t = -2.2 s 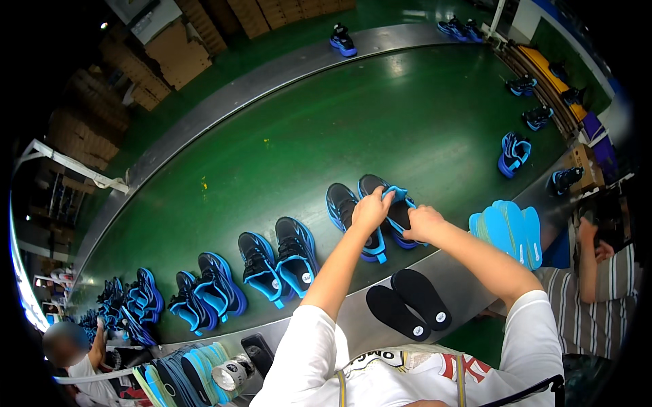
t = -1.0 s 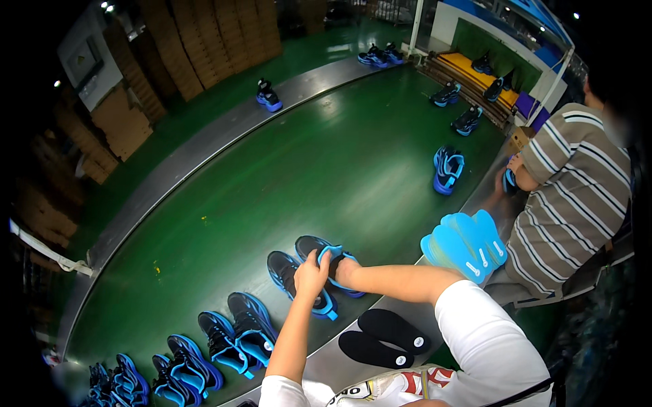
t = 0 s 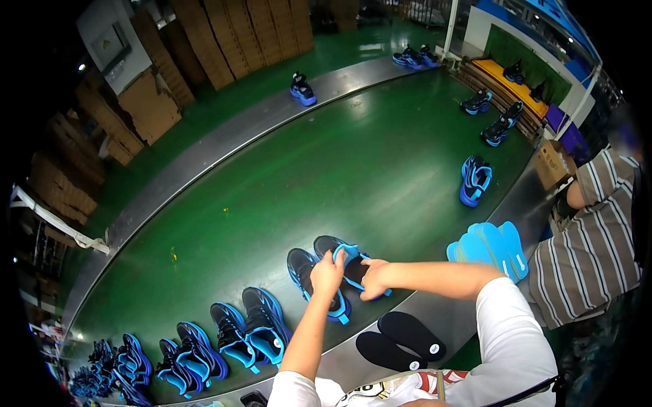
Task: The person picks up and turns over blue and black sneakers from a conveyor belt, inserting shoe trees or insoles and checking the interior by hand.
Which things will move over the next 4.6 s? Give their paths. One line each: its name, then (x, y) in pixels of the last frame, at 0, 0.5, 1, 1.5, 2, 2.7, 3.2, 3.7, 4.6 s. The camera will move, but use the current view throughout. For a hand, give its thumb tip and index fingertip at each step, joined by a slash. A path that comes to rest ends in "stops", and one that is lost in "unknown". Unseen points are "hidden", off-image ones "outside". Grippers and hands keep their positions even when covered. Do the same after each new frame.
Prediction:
black and blue sneaker: (474, 181) (474, 181) (466, 185) (384, 253) (384, 253) (382, 249) (378, 251) (380, 250) (385, 250)
black insole with blue underside: (389, 352) (389, 352) (389, 352) (389, 352) (396, 340) (395, 249) (384, 248) (386, 249) hidden
left hand: (342, 253)/(330, 251) (343, 268)/(333, 257) (337, 266)/(334, 263) (311, 250)/(312, 254) (382, 229)/(365, 232) (380, 226)/(368, 234) (380, 227)/(371, 239) (383, 228)/(370, 241) (375, 227)/(358, 228)
right hand: (362, 297)/(372, 287) (386, 249)/(383, 239) (461, 196)/(465, 193) (404, 321)/(405, 305) (411, 361)/(414, 346) (412, 256)/(411, 254) (386, 254)/(388, 249) (397, 257)/(398, 256) (395, 261)/(396, 259)

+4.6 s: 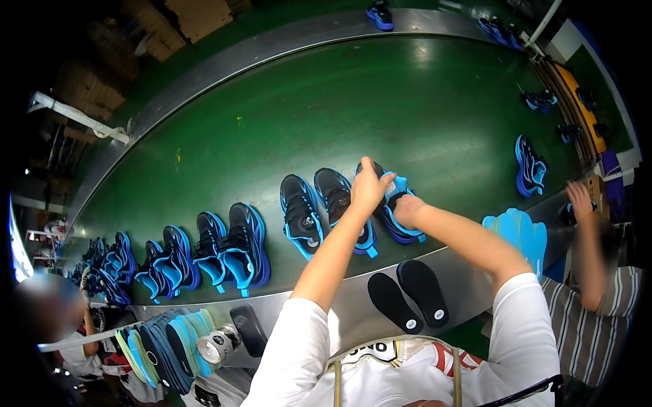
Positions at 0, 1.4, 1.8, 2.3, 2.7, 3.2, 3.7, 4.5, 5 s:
black and blue sneaker: (529, 166) (472, 165) (428, 180) (422, 180) (432, 191) (427, 191) (429, 194) stops
black insole with blue underside: (423, 293) (423, 293) (442, 285) (474, 271) (474, 215) (433, 192) (431, 196) (428, 198) hidden
left hand: (392, 175)/(373, 170) (382, 185)/(376, 186) (367, 162)/(365, 164) (423, 181)/(421, 161) (431, 165)/(414, 173) (427, 169)/(413, 176) (431, 172)/(415, 183) (431, 175)/(415, 185) (433, 176)/(419, 181)
right hand: (402, 219)/(403, 218) (470, 190)/(473, 186) (432, 286)/(437, 264) (479, 290)/(478, 284) (473, 214)/(474, 219) (432, 203)/(433, 200) (439, 213)/(438, 207) (431, 206)/(431, 205) (426, 206)/(426, 201)

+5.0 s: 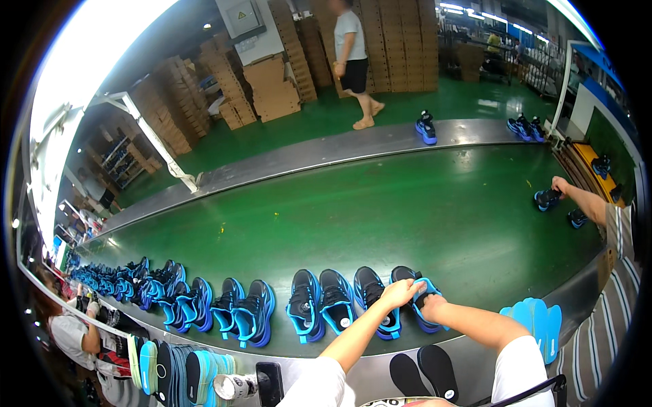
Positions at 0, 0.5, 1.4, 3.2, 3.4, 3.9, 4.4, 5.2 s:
clear glass jar: (234, 387) (234, 387) (234, 387) (262, 391) (267, 390) (266, 395) (252, 390) (371, 381)
left hand: (422, 283)/(413, 288) (421, 282)/(410, 288) (414, 291)/(415, 286) (247, 376)/(232, 372) (254, 374)/(236, 368) (261, 381)/(237, 373) (243, 377)/(224, 366) (348, 372)/(334, 358)
right hand: (421, 312)/(424, 308) (424, 313)/(423, 310) (583, 327)/(598, 286) unknown

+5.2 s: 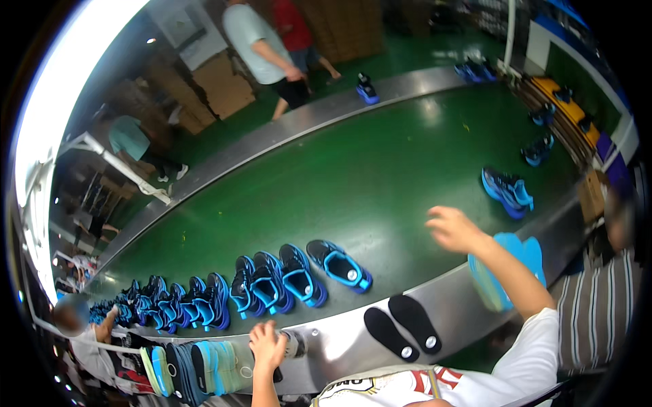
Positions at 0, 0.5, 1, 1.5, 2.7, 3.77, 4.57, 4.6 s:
black and blue sneaker: (506, 192) (511, 191) (471, 201) (383, 243) (401, 240) (401, 241) (407, 241) (407, 241)
black insole with blue underside: (390, 334) (390, 334) (390, 334) (405, 327) (422, 247) (414, 233) hidden hidden
clear glass jar: (288, 344) (297, 332) (303, 348) (295, 347) stops
left hand: (284, 338)/(273, 326) (288, 331)/(274, 321) (302, 344)/(286, 335) (367, 259)/(363, 252) (403, 219)/(399, 217) (407, 220)/(405, 220) (410, 221)/(410, 224) (411, 222)/(410, 224)
right hand: (438, 233)/(430, 222) (525, 215)/(527, 203) (469, 218)/(474, 214) (406, 324)/(407, 311) (440, 254)/(442, 253) (420, 246)/(424, 238) (425, 246)/(424, 244) (426, 247)/(425, 245)

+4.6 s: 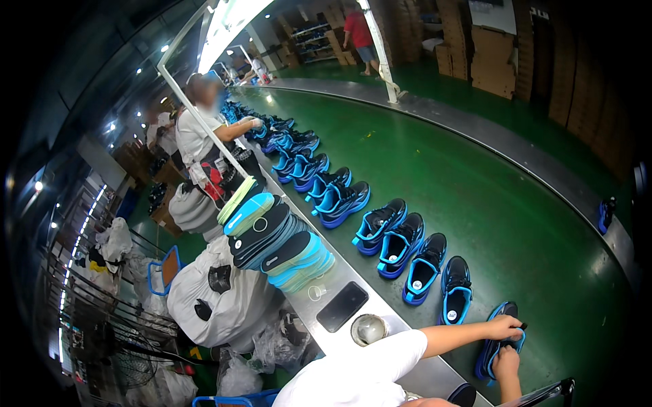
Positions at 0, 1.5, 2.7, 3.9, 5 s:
black insole with blue underside: (461, 396) (461, 396) (461, 396) outside (539, 369)
left hand: (519, 333)/(516, 333) (504, 347)/(510, 339) (504, 329)/(506, 322) (531, 353)/(547, 332) (537, 348)/(531, 348)
right hand: (498, 357)/(500, 356) (476, 332)/(481, 327) unknown

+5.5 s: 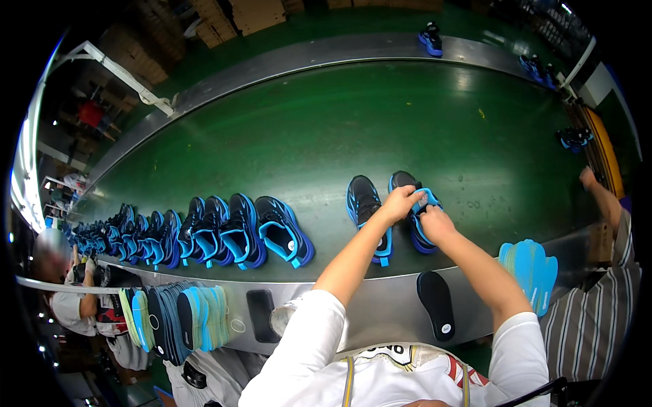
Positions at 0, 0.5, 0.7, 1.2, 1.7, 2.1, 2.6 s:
black and blue sneaker: (416, 211) (415, 211) (409, 217) (405, 222) (403, 226) (408, 226) (413, 236)
clear glass jar: (285, 318) (285, 318) (285, 318) (285, 318) (285, 318) (295, 321) (307, 323)
left hand: (423, 192)/(416, 202) (425, 190)/(417, 194) (421, 192)/(413, 182) (423, 200)/(422, 191) (423, 206)/(423, 197) (376, 238)/(368, 240) (341, 287)/(333, 280)
right hand: (424, 221)/(425, 221) (426, 223)/(422, 215) (423, 221)/(421, 216) (429, 250)/(432, 239) (421, 248)/(413, 226) (426, 244)/(420, 212) (421, 226)/(419, 205)

